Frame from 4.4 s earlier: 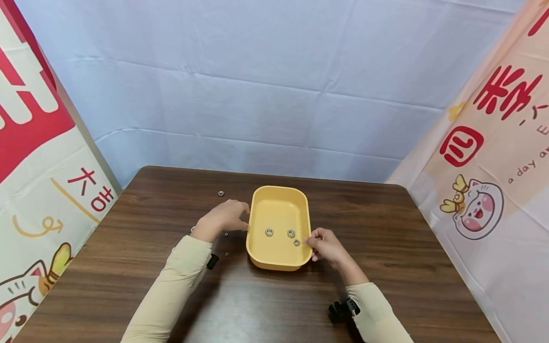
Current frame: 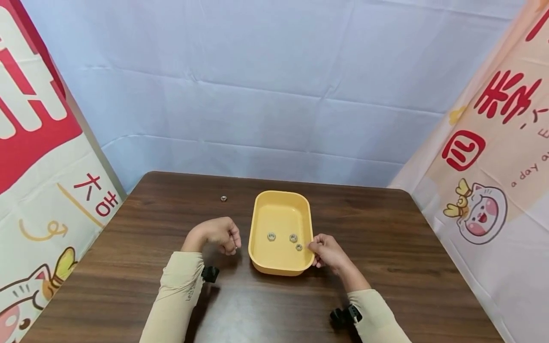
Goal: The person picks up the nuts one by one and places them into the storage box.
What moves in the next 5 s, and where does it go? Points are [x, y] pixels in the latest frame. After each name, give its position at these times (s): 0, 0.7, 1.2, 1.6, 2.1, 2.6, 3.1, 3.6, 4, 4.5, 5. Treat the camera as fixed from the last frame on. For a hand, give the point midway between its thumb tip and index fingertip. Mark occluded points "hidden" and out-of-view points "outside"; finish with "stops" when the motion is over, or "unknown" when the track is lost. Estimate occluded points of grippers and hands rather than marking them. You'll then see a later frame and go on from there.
left hand: [239, 248] [254, 240] [260, 234] [273, 231] [279, 230] [281, 223] [284, 223] [289, 228] [297, 229] [289, 229] [275, 226]

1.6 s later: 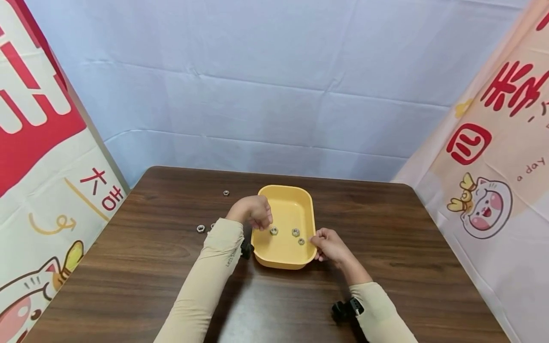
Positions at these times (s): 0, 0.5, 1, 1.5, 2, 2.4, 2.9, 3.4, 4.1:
left hand: [275, 225] [281, 224] [283, 218] [287, 218] [291, 223] [299, 224] [291, 224] [277, 220] [265, 222]

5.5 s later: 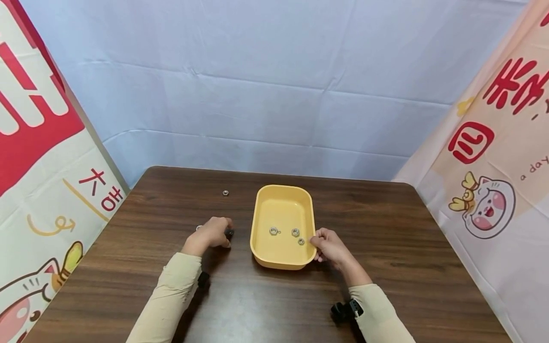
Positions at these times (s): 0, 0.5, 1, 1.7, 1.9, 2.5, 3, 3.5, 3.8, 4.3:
small silver nut: [231, 232] [231, 232] hidden hidden hidden hidden hidden [237, 232] [245, 231] [250, 228]
left hand: [238, 237] [237, 236] [238, 238] [238, 238] [236, 238] [233, 240] [233, 238] [242, 233] [249, 232] [254, 229]

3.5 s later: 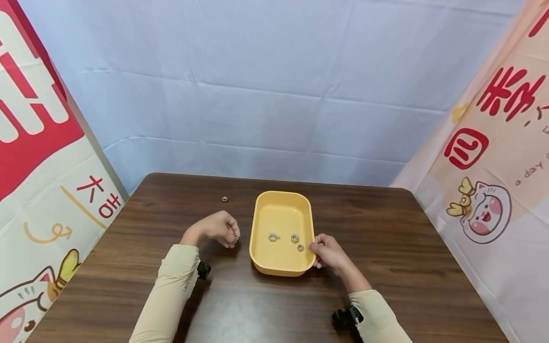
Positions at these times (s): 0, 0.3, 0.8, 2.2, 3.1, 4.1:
small silver nut: [237, 238] [245, 237] [250, 234] hidden hidden [297, 267]
left hand: [241, 239] [249, 238] [254, 234] [269, 224] [282, 224] [291, 223]

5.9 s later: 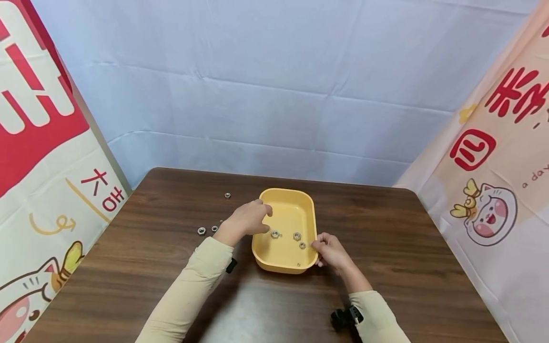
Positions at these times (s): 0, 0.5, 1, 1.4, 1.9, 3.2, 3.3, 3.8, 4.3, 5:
left hand: [276, 222] [268, 224] [255, 227] [237, 225] [223, 227] [208, 237] [208, 237] [208, 236] [207, 233] [215, 234]

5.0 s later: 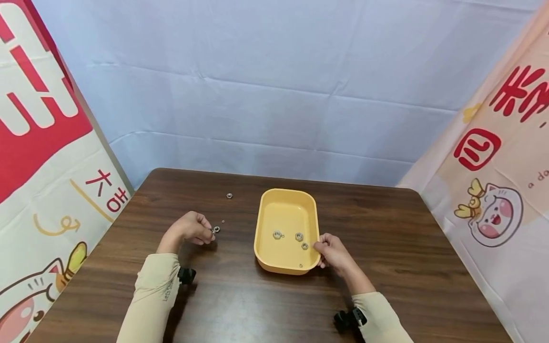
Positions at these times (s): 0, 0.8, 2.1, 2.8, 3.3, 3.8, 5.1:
large silver hex nut: [212, 232] [231, 229] [254, 226] [264, 226] [272, 223] [278, 226] [291, 233]
left hand: [217, 234] [236, 232] [260, 229] [268, 228] [276, 224] [283, 225] [293, 226]

